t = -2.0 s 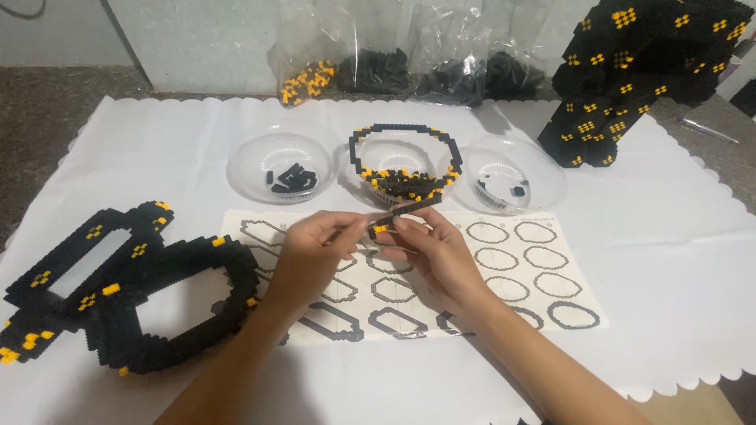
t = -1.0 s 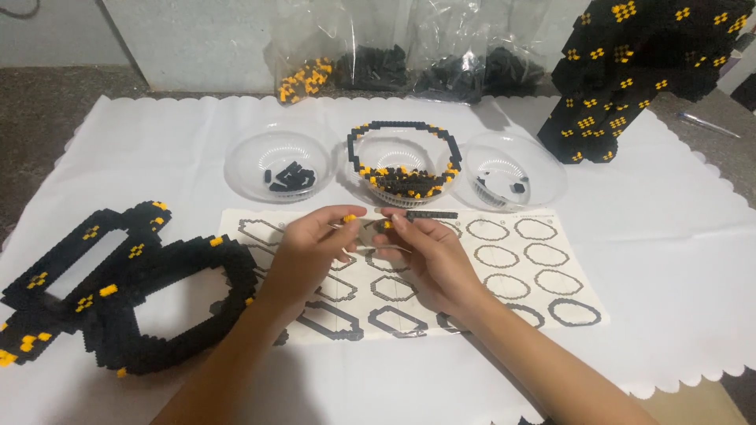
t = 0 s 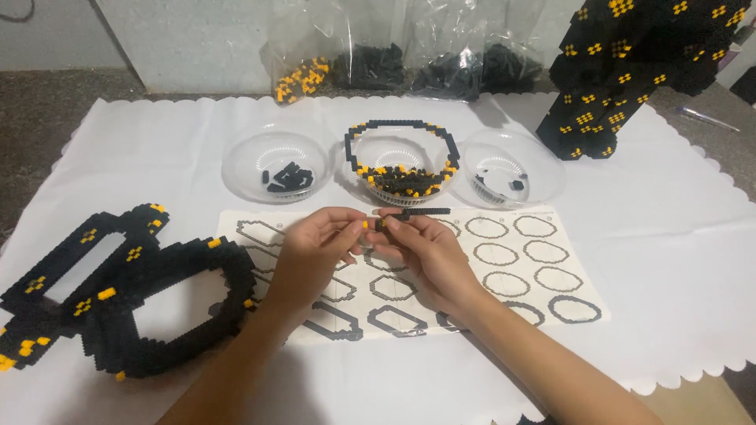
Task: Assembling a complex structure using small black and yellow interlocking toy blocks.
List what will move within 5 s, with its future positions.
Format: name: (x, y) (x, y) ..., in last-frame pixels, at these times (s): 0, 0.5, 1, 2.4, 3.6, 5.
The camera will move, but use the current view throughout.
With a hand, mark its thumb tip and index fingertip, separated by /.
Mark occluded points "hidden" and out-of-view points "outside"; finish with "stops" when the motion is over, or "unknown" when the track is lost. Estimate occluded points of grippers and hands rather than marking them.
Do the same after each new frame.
left hand: (362, 225)/(363, 223) (373, 235)/(372, 229) (376, 234)/(371, 225) (368, 229)/(368, 223) stops

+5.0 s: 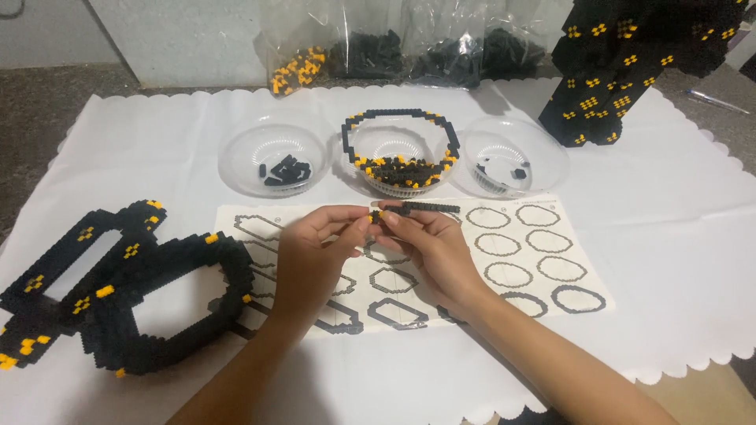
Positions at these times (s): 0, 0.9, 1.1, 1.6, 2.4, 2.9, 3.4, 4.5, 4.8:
left hand: (364, 221)/(364, 213) (377, 230)/(369, 214) (370, 224)/(363, 211) (371, 221)/(366, 212) (372, 218)/(367, 212) (374, 240)/(371, 216) (370, 218)/(366, 212) stops

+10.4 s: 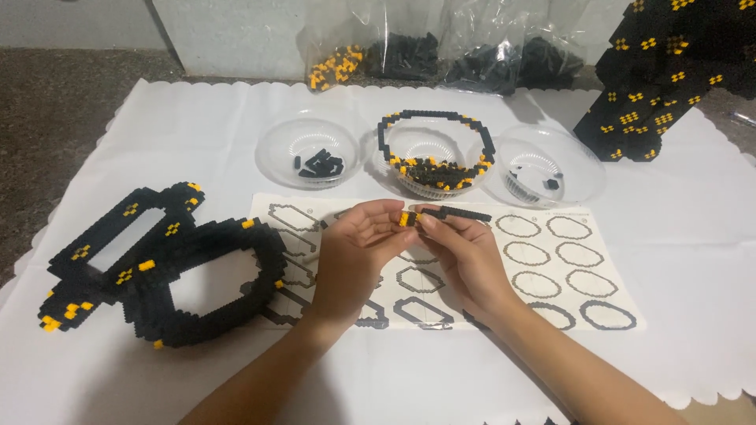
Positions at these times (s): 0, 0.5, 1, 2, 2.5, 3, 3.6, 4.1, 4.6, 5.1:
black and yellow block strip: (448, 213) (447, 212) (447, 212) (445, 215) (445, 217) (436, 248) (424, 246) (425, 243) (431, 244) (421, 246)
small yellow block: (404, 220) (405, 219) (405, 220) (399, 219) (399, 220) (408, 242) (398, 251) (398, 252) (403, 255) (396, 256)
small white plastic hammer: hidden hidden hidden hidden hidden hidden (390, 216) (412, 221) (399, 234) (406, 223)
left hand: (416, 234)/(400, 206) (399, 214)/(401, 208) (401, 214)/(401, 206) (416, 223)/(405, 209) (408, 224)/(401, 211) (399, 238)/(392, 222) (378, 217)/(378, 210) (399, 224)/(397, 232) (381, 230)/(382, 232) (388, 232)/(392, 228)
right hand: (423, 216)/(414, 218) (421, 217)/(410, 217) (423, 216)/(412, 214) (417, 222)/(409, 218) (416, 223)/(407, 219) (430, 244)/(422, 224) (423, 251)/(416, 239) (427, 247)/(416, 232) (430, 245)/(416, 234) (421, 245)/(411, 234)

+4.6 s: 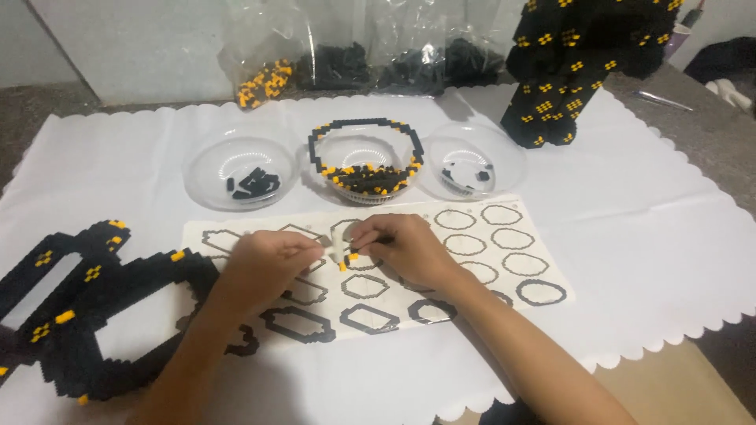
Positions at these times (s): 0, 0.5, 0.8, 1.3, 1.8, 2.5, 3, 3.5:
black and yellow block strip: (369, 250) (360, 253) (360, 254) (357, 255) (360, 254) (358, 240) (356, 233) (352, 236)
small yellow block: (343, 266) (336, 267) (338, 267) (333, 267) (335, 268) (330, 252) (325, 231) (323, 225)
small white plastic hammer: (335, 246) (341, 234) (339, 244) (345, 239) (344, 229) (305, 223) hidden hidden
left hand: (316, 244)/(318, 246) (323, 245)/(328, 240) (321, 251)/(321, 248) (329, 254)/(327, 252) (322, 233)/(324, 233) (318, 250)/(318, 236) (315, 228)/(322, 223) (314, 225)/(317, 218)
right hand: (367, 252)/(353, 242) (359, 253)/(349, 244) (356, 255)/(345, 244) (359, 255)/(343, 230) (360, 258)/(345, 229) (359, 241)/(345, 227) (354, 247)/(344, 228) (339, 253)/(335, 225)

